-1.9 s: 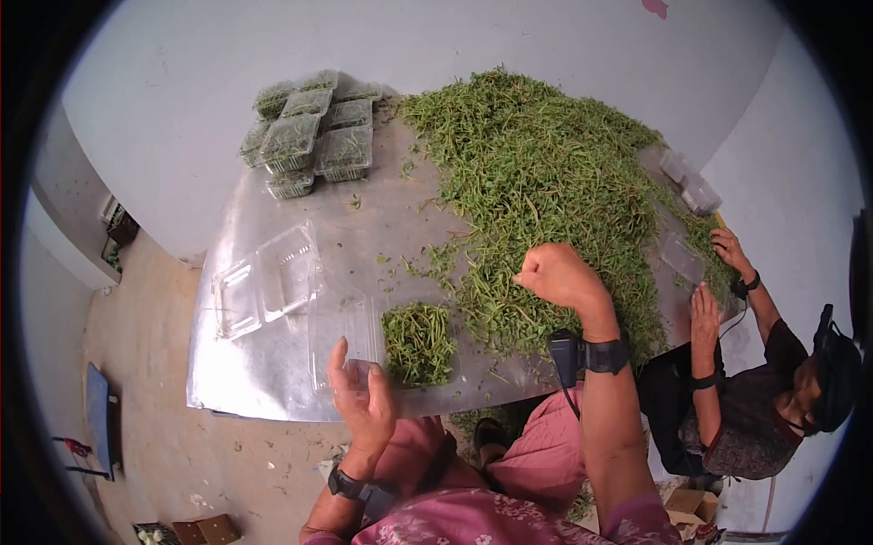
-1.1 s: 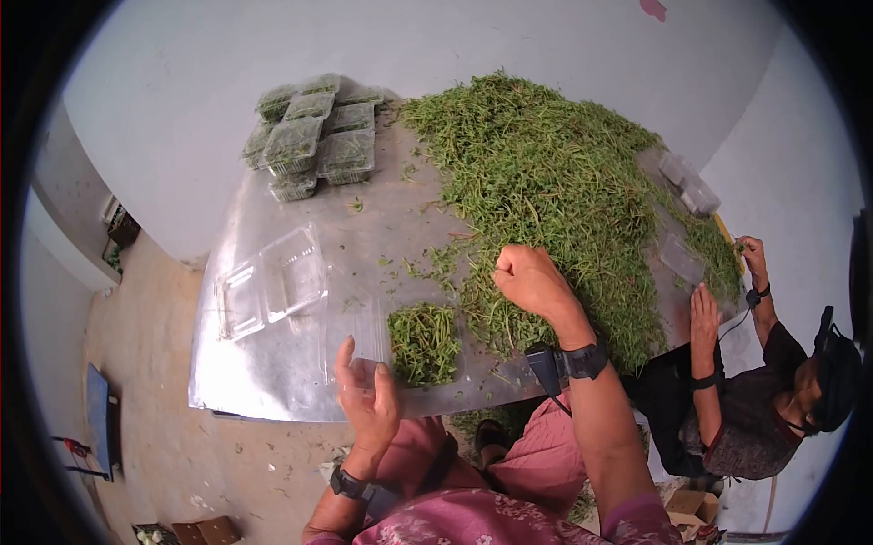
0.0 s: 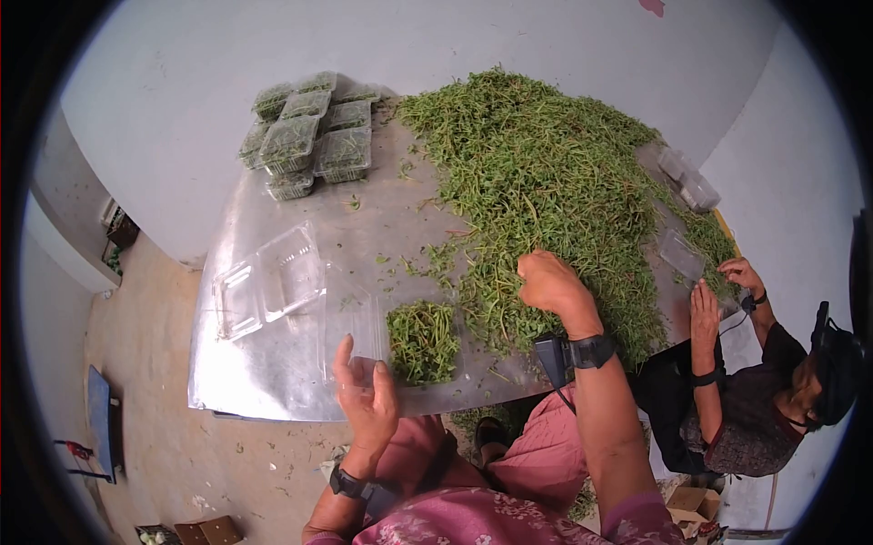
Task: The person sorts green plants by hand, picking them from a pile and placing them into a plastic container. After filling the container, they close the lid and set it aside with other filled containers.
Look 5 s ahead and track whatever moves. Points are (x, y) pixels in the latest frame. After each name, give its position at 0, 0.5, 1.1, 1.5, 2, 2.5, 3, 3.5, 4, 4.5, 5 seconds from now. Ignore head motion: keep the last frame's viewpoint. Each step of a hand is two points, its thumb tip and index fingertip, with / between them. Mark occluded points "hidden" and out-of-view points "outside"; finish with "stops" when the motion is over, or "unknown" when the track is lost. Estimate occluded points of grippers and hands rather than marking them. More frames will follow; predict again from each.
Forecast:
small bunch of green stems: (524, 278) (519, 278) (518, 283) (511, 277) (486, 290) (475, 275) (425, 325) (407, 343) (426, 332) stops
right hand: (520, 287)/(531, 275) (517, 281)/(535, 283) (517, 295)/(529, 286) (509, 288)/(517, 276) (491, 298)/(487, 285) (463, 287)/(468, 283) (425, 335)/(416, 312) (421, 348)/(401, 346) (438, 314)/(423, 313) (463, 310)/(449, 302) (465, 305)/(471, 304)

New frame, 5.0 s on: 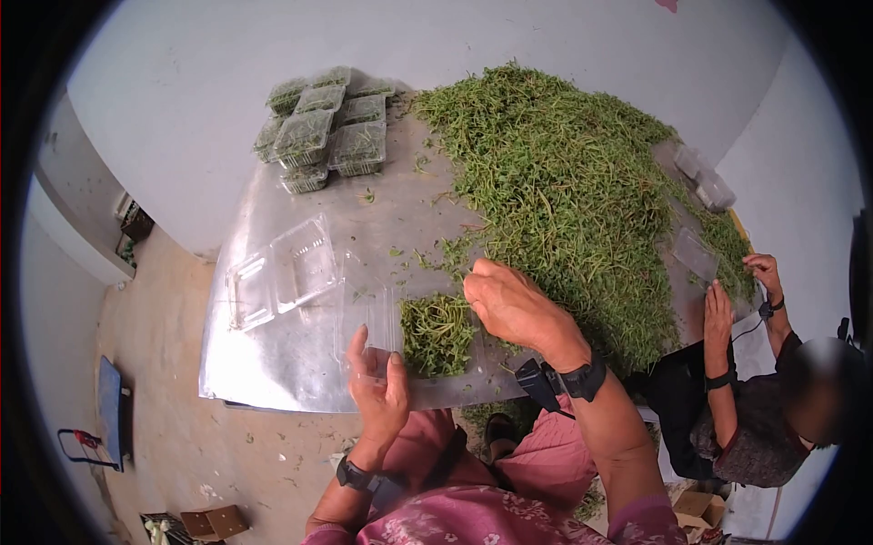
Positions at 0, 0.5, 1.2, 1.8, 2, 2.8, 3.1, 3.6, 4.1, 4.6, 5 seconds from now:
clear plastic clamshell container with greens: (413, 337) (414, 336) (415, 337) (415, 338) (413, 336) (403, 337) (405, 337) (405, 336) (396, 336) stops
small bunch of green stems: hidden hidden hidden hidden hidden (529, 300) (514, 313) (514, 286) (501, 279) (480, 304) (510, 287)
left hand: (393, 357)/(361, 327) (394, 357)/(361, 329) (394, 358)/(363, 327) (392, 357)/(364, 327) (392, 357)/(361, 327) (382, 356)/(351, 328) (384, 358)/(354, 328) (384, 358)/(353, 327) (373, 359)/(342, 333) (369, 357)/(339, 332) (376, 360)/(346, 331)
right hand: (478, 298)/(484, 297) (467, 290)/(470, 291) (452, 311)/(443, 312) (445, 334)/(444, 338) (511, 272)/(509, 271) (537, 305)/(539, 299) (522, 324)/(515, 309) (527, 285)/(522, 283) (506, 284)/(505, 272) (485, 309)/(487, 303) (523, 290)/(512, 277)

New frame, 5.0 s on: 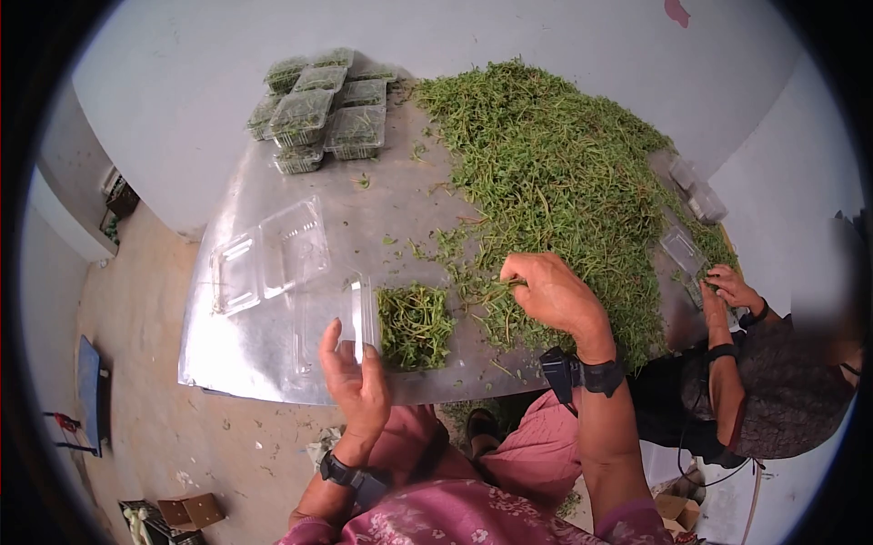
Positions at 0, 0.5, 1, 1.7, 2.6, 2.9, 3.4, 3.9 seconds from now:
small bunch of green stems: (507, 283) (514, 294) (489, 301) (434, 325) (425, 331) (425, 329) (430, 324) (430, 324)
right hand: (521, 288)/(510, 273) (523, 301)/(512, 291) (502, 305)/(490, 293) (460, 329)/(435, 322) (440, 336)/(441, 341) (447, 327)/(439, 334) (468, 302)/(464, 300) (548, 239)/(566, 205)

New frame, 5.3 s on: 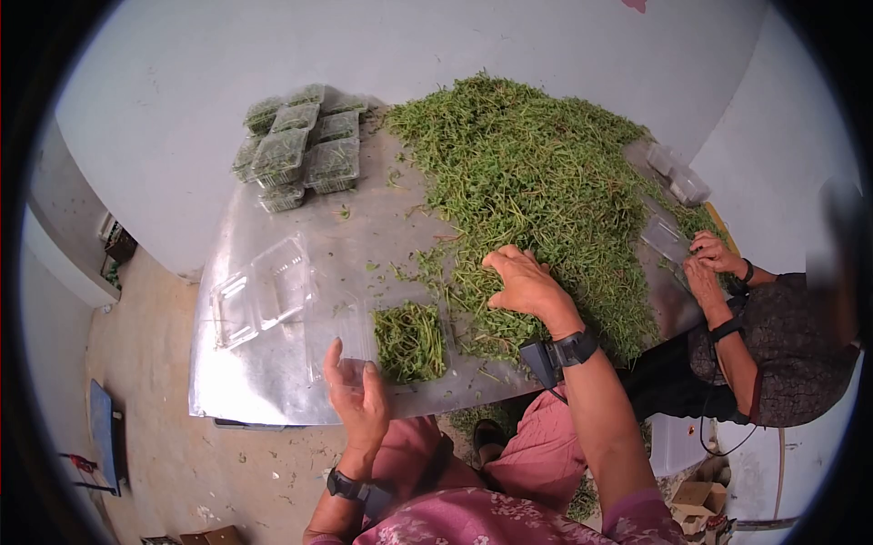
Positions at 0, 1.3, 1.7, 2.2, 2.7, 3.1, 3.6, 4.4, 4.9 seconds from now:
right hand: (498, 304)/(489, 266) (495, 282)/(480, 260) (492, 263)/(505, 255) (499, 304)/(482, 268) (502, 275)/(500, 243) (455, 318)/(443, 290) (500, 250)/(511, 259) (514, 247)/(508, 229) (505, 256)/(511, 243)

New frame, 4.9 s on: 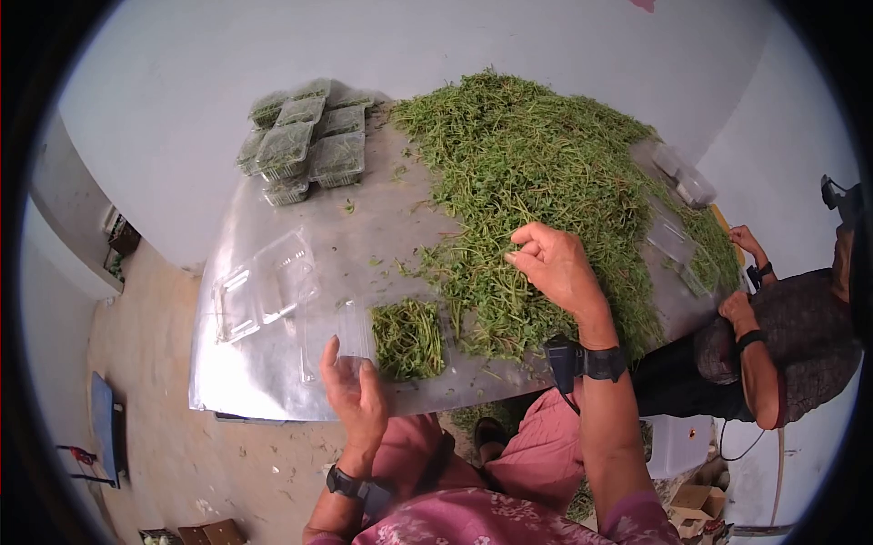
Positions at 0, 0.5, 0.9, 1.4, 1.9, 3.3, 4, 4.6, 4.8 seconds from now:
handful of leafy green sprigs: hidden hidden hidden hidden hidden hidden hidden (519, 276) (533, 253)
right hand: (511, 253)/(517, 240) (513, 284)/(520, 275) (515, 271)/(526, 269) (509, 283)/(518, 276) (498, 275)/(514, 267) (508, 290)/(524, 274) (517, 271)/(529, 246) (514, 282)/(525, 273) (524, 261)/(541, 258)

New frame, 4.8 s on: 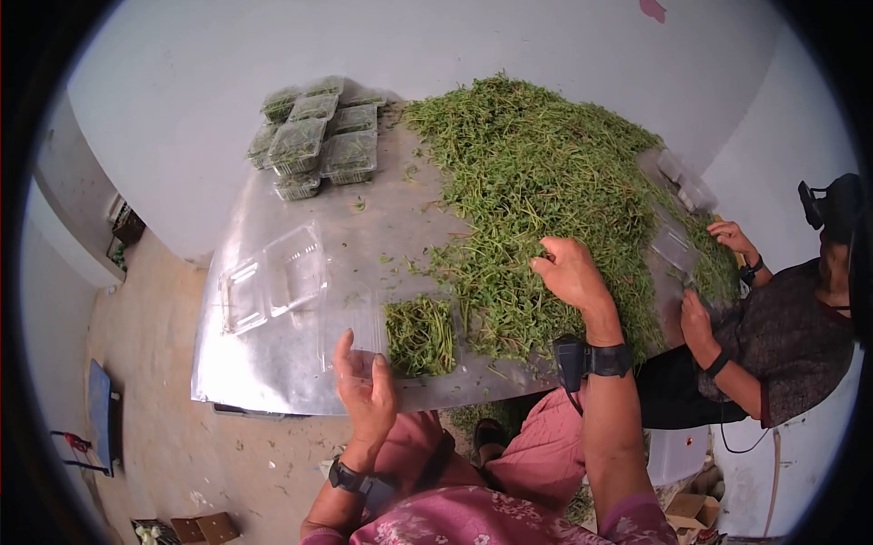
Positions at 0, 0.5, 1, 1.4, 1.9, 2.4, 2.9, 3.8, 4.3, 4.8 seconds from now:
handful of leafy green sprigs: (542, 256) (523, 267) (435, 316) (414, 331) (413, 328) (412, 331) (409, 324) (404, 335) stops
right hand: (534, 263)/(549, 261) (511, 259)/(512, 262) (425, 313)/(425, 312) (426, 327)/(433, 306) (420, 312)/(426, 302) (427, 320)/(418, 309) (409, 365)/(405, 360) (413, 329)/(407, 322) (415, 346)/(415, 346) (414, 343)/(404, 341)

